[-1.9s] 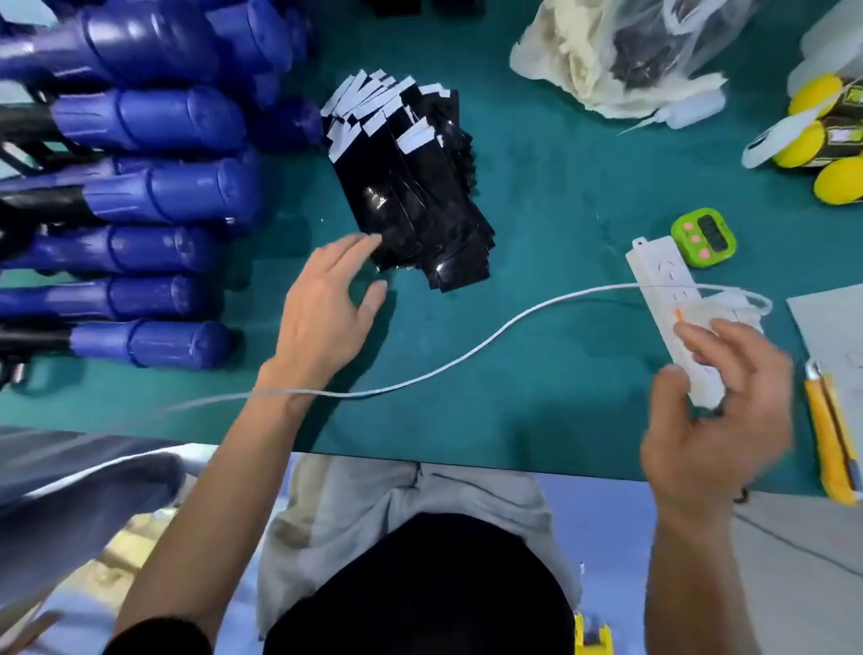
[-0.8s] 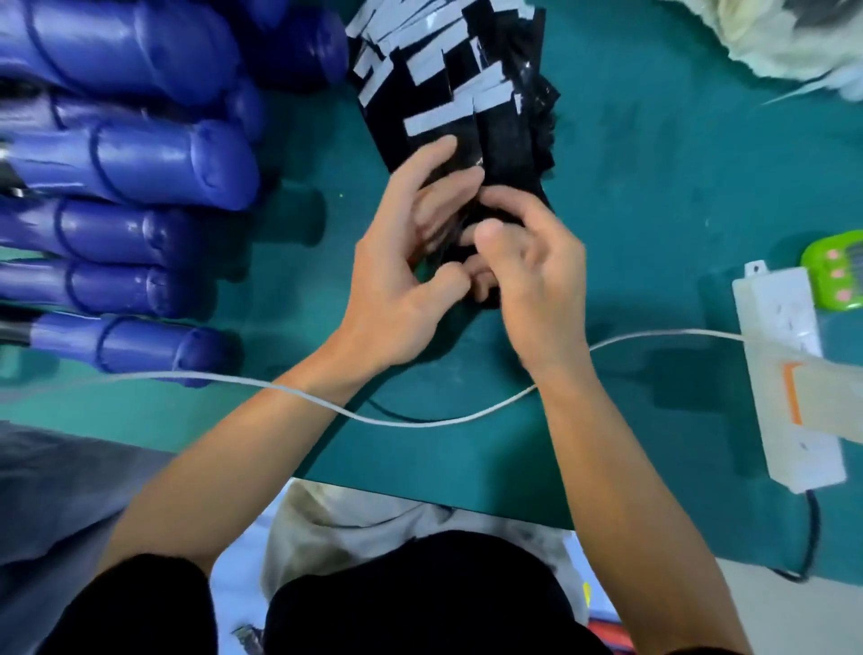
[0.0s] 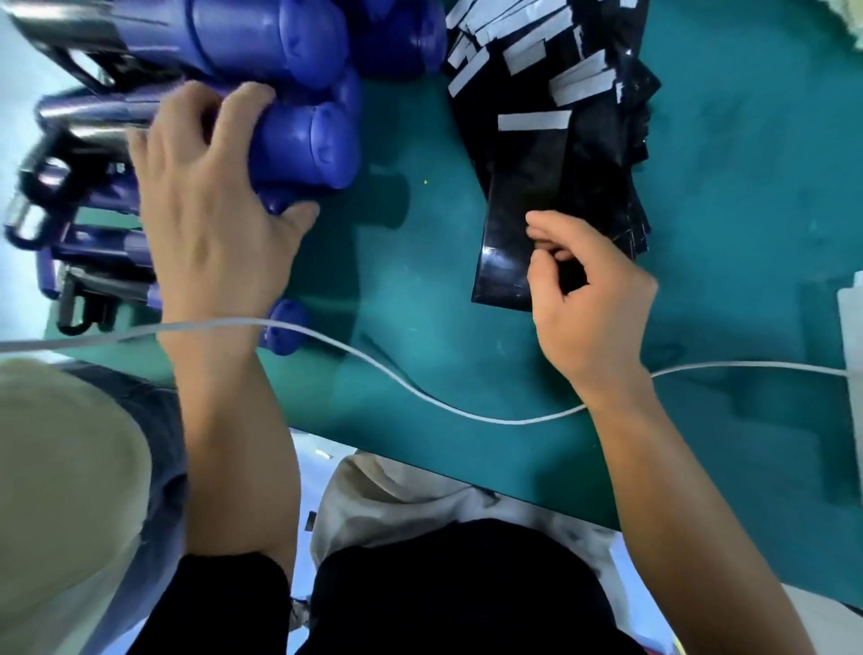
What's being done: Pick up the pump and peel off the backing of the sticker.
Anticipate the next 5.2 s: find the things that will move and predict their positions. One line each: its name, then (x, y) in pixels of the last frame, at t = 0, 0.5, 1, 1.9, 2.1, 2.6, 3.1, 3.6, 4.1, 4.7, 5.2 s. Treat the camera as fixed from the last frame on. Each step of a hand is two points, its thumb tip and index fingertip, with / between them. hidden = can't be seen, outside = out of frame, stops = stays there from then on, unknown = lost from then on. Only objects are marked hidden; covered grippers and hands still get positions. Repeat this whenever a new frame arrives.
blue and black hand pump: (209, 139) (353, 208) (622, 252) (657, 188) (649, 189) (659, 205) (659, 205) (661, 208) (667, 222) (676, 228) (660, 243)
glossy black rectangular sticker: (519, 216) (522, 208) (538, 227) (565, 262) (565, 262) (552, 267) (556, 326) (563, 334) stops
pile of black stickers: (560, 101) (560, 101) (560, 101) (560, 101) (560, 101) (560, 101) (560, 101) (560, 101) (560, 101) (584, 104) (616, 85)
white sticker backing strip: (534, 122) (531, 117) (522, 182) (522, 182) (522, 182) (495, 235) (541, 242) (552, 248) stops
left hand: (305, 196)/(264, 95) (360, 196)/(344, 126) (658, 279)/(616, 156) (551, 174)/(531, 133) (533, 214)/(537, 109) (510, 255)/(516, 237) (535, 197)/(537, 173) (545, 222)/(553, 141) (541, 208)/(554, 171) (570, 168)/(608, 85) (603, 107)/(595, 27)
right hand: (553, 249)/(540, 214) (540, 255)/(547, 205) (606, 260)/(633, 169) (653, 216)/(694, 164) (653, 218)/(692, 173) (605, 255)/(619, 226) (574, 289)/(628, 310) (702, 258)/(696, 185) (667, 251)/(670, 203) (665, 258)/(680, 213) (670, 268)/(673, 226)

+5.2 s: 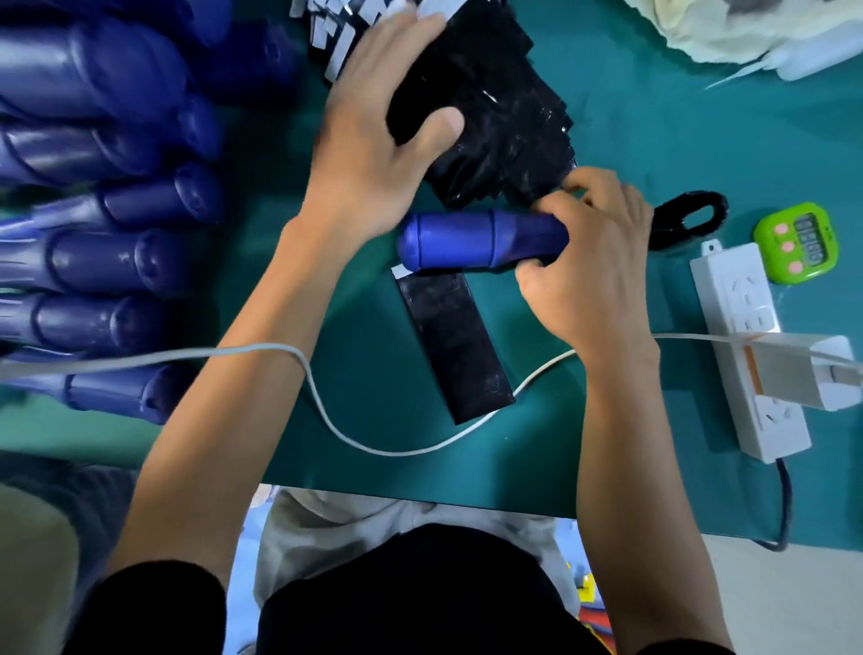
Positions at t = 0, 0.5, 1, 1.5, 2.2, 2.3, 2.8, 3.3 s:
blue and black hand pump: (533, 236) (523, 208) (531, 208) (529, 208) (530, 201) (531, 198) stops
small translucent glue bottle: (812, 54) (812, 54) (812, 54) (806, 62) (757, 60) (732, 62) (546, 258) (571, 242)
white sticker backing strip: (402, 271) (402, 271) (402, 271) (402, 271) (402, 271) (402, 271) (402, 271) (419, 260)
left hand: (450, 116)/(430, 42) (428, 243)/(422, 165) (425, 204)/(419, 157) (421, 256)/(423, 142) (407, 233)/(412, 158) (409, 232)/(412, 153) (399, 238)/(410, 143) (437, 294)/(418, 254)
right hand: (544, 258)/(542, 219) (530, 243)/(529, 179) (647, 209)/(669, 117) (834, 103)/(793, 57) (797, 83)/(781, 61) (761, 81)/(745, 88) (553, 255)/(536, 219) (538, 264)/(621, 184)

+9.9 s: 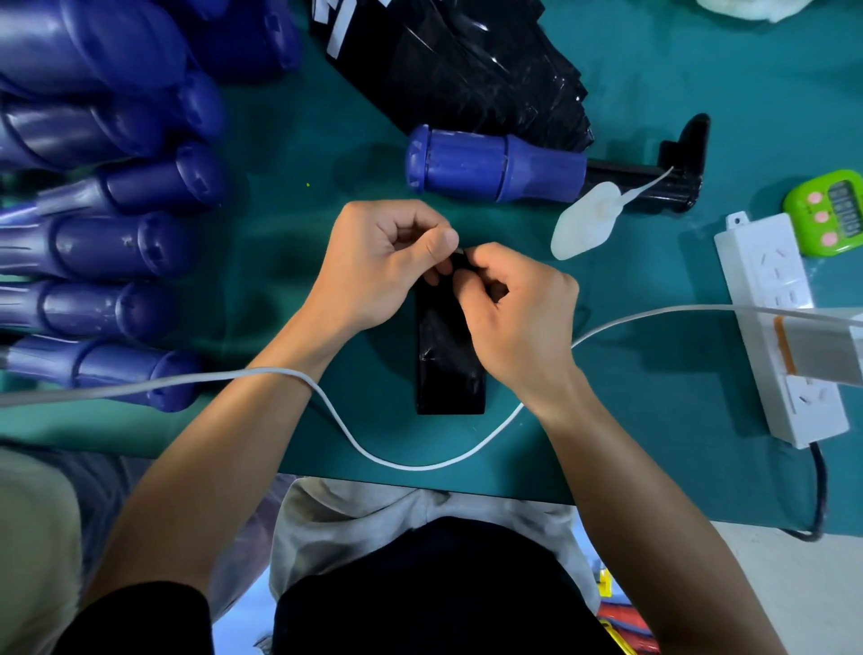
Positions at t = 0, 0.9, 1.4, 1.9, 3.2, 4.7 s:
white sticker backing strip: hidden (464, 248) (457, 257) (451, 261) (450, 262) (450, 249)
left hand: (457, 227)/(451, 247) (452, 250)/(455, 246) (439, 251)/(446, 253) (429, 255)/(437, 262) (436, 266)/(449, 264) (449, 250)/(448, 243)
right hand: (466, 266)/(460, 275) (464, 272)/(458, 280) (463, 276)/(455, 284) (470, 275)/(470, 298) (466, 277)/(459, 291) (467, 269)/(455, 279)

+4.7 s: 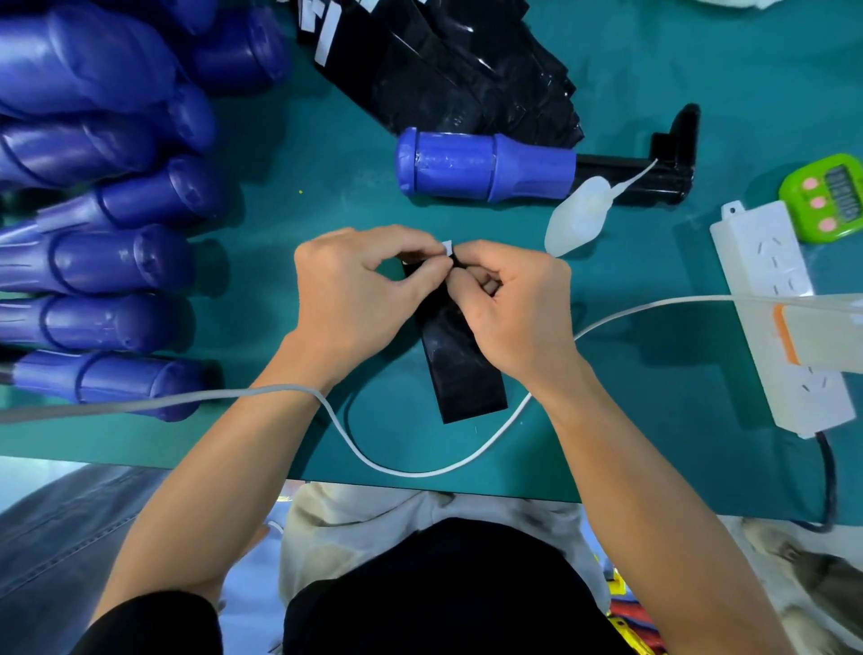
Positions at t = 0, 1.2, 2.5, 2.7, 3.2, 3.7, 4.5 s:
glossy black rectangular sticker: (454, 338) (448, 340) (453, 335) (453, 340) (451, 320) (453, 332) (450, 332)
left hand: (441, 248)/(439, 241) (430, 266)/(430, 261) (432, 241)/(436, 235) (441, 260)/(438, 262) (419, 268)/(422, 262) (436, 267)/(439, 254) (429, 267)/(435, 264)
right hand: (460, 267)/(449, 277) (452, 271)/(441, 267) (455, 270)/(449, 287) (449, 263)/(448, 289) (480, 249)/(471, 269) (454, 261)/(447, 254) (460, 262)/(453, 282)

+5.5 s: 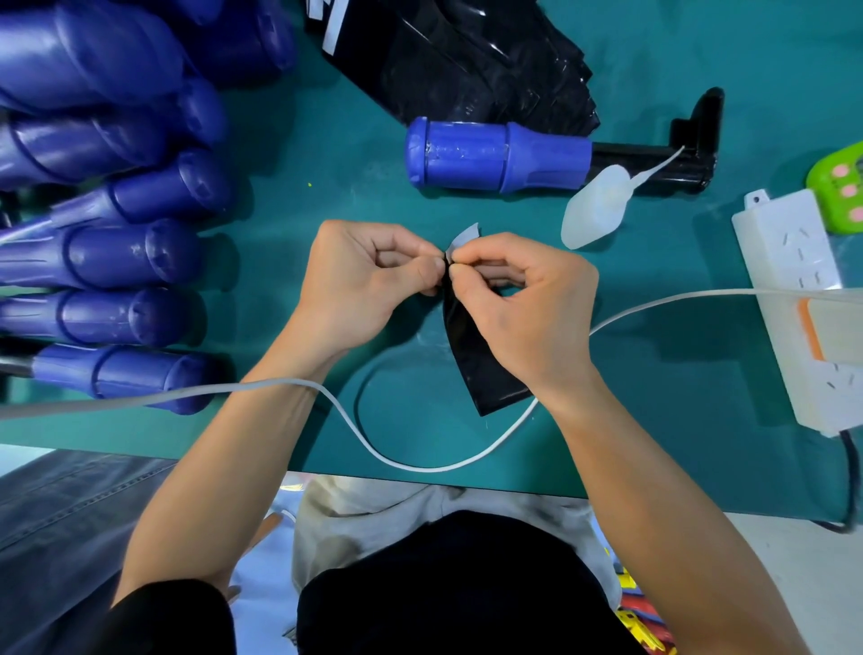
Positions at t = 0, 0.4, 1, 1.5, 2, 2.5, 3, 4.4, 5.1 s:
glossy black rectangular sticker: (469, 328) (470, 329) (471, 329) (473, 331) (477, 332) (483, 337) (481, 338) (431, 306) (437, 298)
white sticker backing strip: (464, 238) (463, 239) (465, 239) (468, 241) (462, 244) (462, 252) (465, 263) (531, 261) hidden
left hand: (440, 265)/(447, 264) (440, 268)/(449, 266) (442, 265)/(446, 266) (441, 273)/(451, 271) (445, 271)/(455, 269) (446, 278)/(456, 276) (429, 275)/(439, 276) (374, 237)/(391, 234) (409, 236)/(402, 245)
right hand: (463, 263)/(453, 259) (466, 260)/(458, 271) (463, 269)/(458, 269) (469, 268)/(461, 281) (467, 272)/(464, 285) (466, 282)/(464, 286) (469, 277)/(468, 277) (551, 300)/(547, 307) (402, 285)/(441, 281)

